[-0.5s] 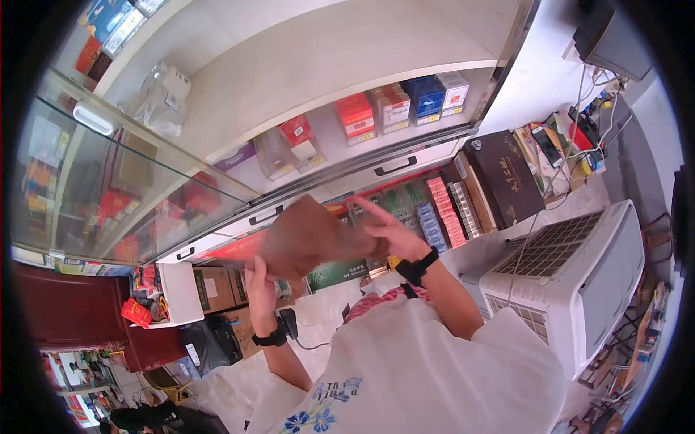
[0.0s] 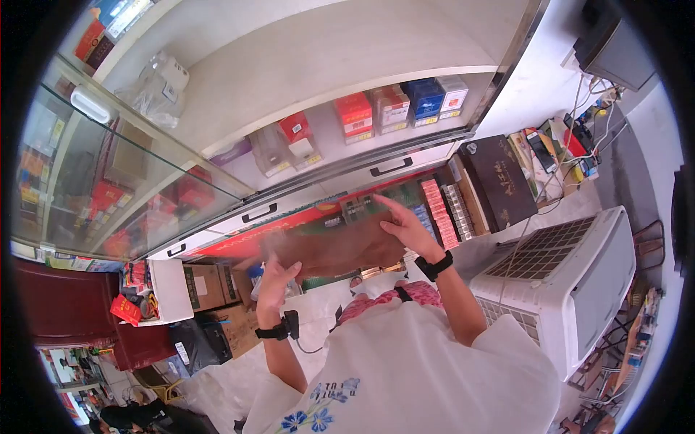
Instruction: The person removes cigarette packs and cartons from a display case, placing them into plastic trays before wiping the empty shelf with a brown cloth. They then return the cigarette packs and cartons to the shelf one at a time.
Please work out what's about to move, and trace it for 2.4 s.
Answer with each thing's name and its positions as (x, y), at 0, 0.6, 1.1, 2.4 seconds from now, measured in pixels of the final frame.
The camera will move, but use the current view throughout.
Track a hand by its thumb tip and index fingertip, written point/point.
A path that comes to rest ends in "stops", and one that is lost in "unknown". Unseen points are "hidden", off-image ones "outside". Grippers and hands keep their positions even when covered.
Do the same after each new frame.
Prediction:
brown cloth: (331, 246) (343, 250) (316, 245) (419, 58)
left hand: (294, 258)/(286, 243) (256, 273)/(270, 268) (199, 277)/(209, 259) (432, 59)/(423, 37)
right hand: (383, 223)/(377, 194) (429, 217)/(411, 200) (438, 215)/(429, 194) (440, 55)/(444, 40)

